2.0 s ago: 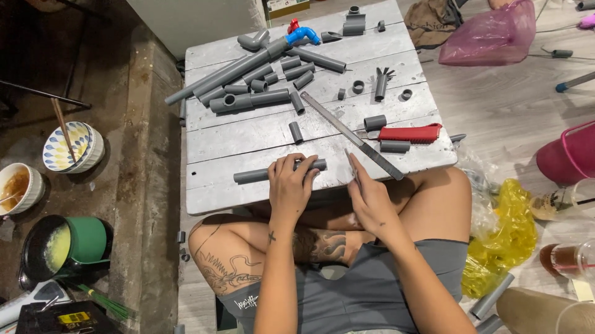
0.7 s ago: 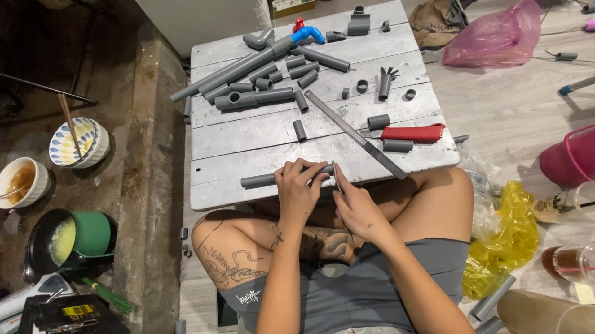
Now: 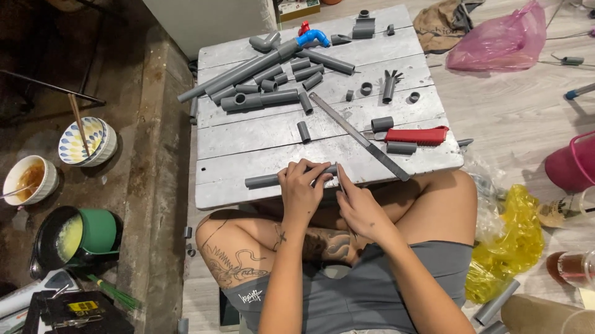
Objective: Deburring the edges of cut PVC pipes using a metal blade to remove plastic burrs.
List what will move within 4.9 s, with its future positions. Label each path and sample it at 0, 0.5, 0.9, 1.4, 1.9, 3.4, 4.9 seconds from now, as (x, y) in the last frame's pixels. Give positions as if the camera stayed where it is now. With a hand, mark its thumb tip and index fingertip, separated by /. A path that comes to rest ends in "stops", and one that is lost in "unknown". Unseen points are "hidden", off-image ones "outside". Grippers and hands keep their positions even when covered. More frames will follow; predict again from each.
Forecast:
small thin metal blade: (342, 192) (344, 199) (347, 198) (354, 194) (341, 195) (342, 187) (355, 198)
right hand: (341, 194)/(339, 167) (341, 197)/(338, 168) (344, 196)/(339, 172) (350, 195)/(346, 169) (341, 197)/(339, 168) (340, 184)/(336, 161) (353, 199)/(345, 177)

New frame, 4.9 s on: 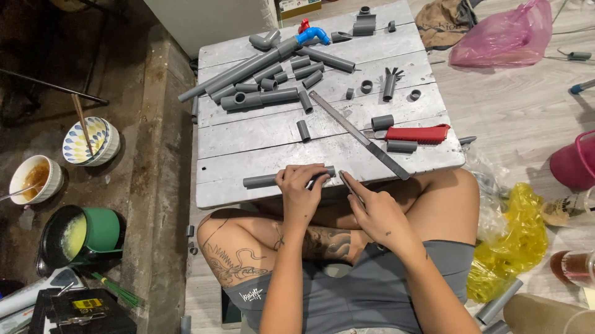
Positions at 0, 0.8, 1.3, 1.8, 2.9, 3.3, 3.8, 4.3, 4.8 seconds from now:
small thin metal blade: (355, 197) (341, 192) (345, 194) (339, 188) (341, 192) (348, 198) (349, 197) (349, 197) (340, 192)
right hand: (354, 198)/(345, 176) (336, 194)/(339, 166) (341, 197)/(342, 167) (338, 192)/(339, 160) (338, 193)/(338, 164) (347, 198)/(341, 173) (345, 198)/(338, 175) (344, 202)/(342, 171) (338, 195)/(334, 165)

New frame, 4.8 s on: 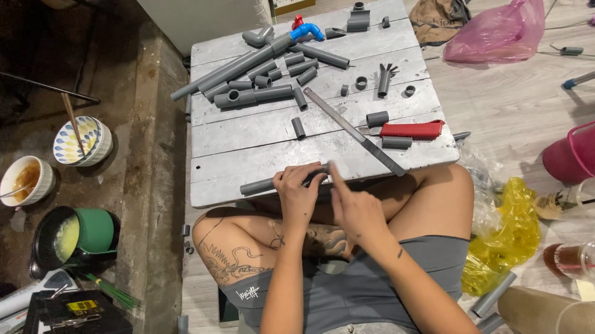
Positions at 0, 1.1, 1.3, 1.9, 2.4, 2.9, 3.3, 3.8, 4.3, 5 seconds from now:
gray PVC pipe: (285, 180) (286, 179) (288, 180) (288, 180) (288, 179) (289, 177) (289, 177) (295, 183) (301, 188) (249, 170)
small thin metal blade: (337, 189) (340, 189) (348, 184) (345, 184) (344, 187) (344, 190) (351, 189) (351, 190) (357, 183) (369, 187)
left hand: (328, 173)/(324, 168) (326, 173)/(324, 166) (326, 175)/(323, 165) (323, 174)/(311, 149) (320, 174)/(314, 146) (320, 173)/(320, 147) (319, 172)/(321, 150) (326, 176)/(327, 166) (328, 181)/(319, 158) (241, 171)/(222, 159)
right hand: (335, 193)/(331, 163) (337, 193)/(333, 167) (345, 186)/(341, 161) (340, 187)/(333, 162) (341, 194)/(335, 167) (337, 193)/(333, 167) (344, 192)/(342, 163) (346, 196)/(342, 166) (353, 186)/(342, 163) (368, 194)/(361, 166)

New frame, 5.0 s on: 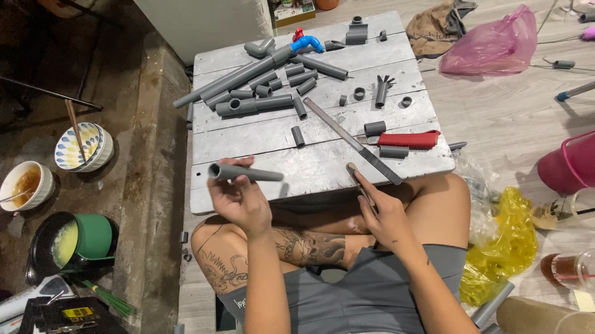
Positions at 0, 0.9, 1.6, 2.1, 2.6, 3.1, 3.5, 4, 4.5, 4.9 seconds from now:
gray PVC pipe: (247, 173) (268, 166) (291, 188) (291, 182) stops
small thin metal blade: (364, 191) (361, 189) (347, 189) (341, 191) (351, 194) (342, 191) (341, 192) (344, 200) (341, 191) (342, 190)
left hand: (239, 174)/(221, 163) (276, 164)/(279, 161) (310, 185)/(312, 180) (316, 180)/(311, 175) (318, 182)/(323, 167) (328, 180)/(330, 172) stops
right hand: (363, 198)/(356, 171) (360, 199)/(354, 170) (345, 201)/(333, 173) (340, 200)/(328, 173) (355, 204)/(348, 178) (344, 193)/(336, 172) (343, 191)/(334, 168) (346, 197)/(335, 175) (341, 185)/(333, 163) (342, 185)/(333, 163)

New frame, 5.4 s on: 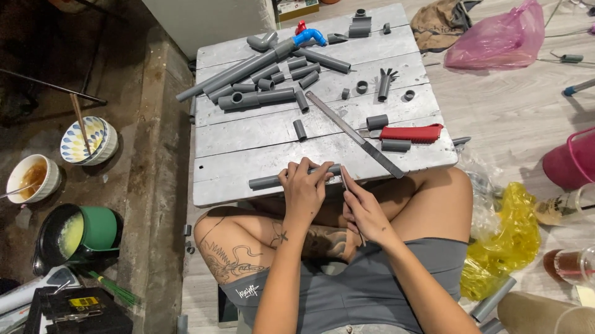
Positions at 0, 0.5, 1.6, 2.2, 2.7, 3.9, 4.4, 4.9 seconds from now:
small thin metal blade: (349, 198) (344, 186) (346, 192) (346, 188) (349, 197) (349, 198) (347, 197) (344, 191)
right hand: (348, 193)/(339, 169) (344, 181)/(335, 157) (345, 185)/(335, 162) (345, 180)/(334, 158) (348, 191)/(336, 168) (348, 194)/(337, 171) (346, 190)/(335, 168) (343, 183)/(334, 161)

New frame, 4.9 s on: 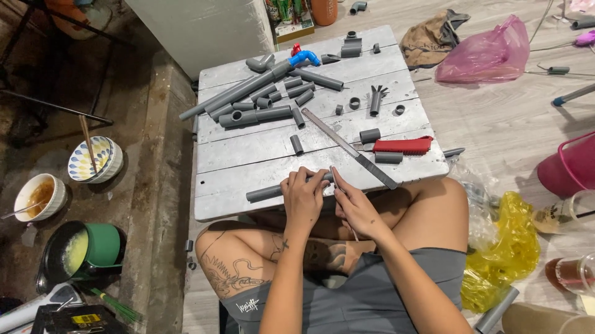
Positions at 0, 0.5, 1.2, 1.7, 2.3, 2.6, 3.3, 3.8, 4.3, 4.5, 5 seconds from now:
right hand: (339, 191)/(330, 170) (343, 200)/(334, 181) (340, 194)/(332, 173) (344, 202)/(332, 181) (338, 190)/(330, 170) (340, 194)/(331, 174) (342, 197)/(333, 178) (343, 187)/(332, 167) (345, 193)/(334, 174) (341, 184)/(331, 165) (342, 188)/(334, 171)

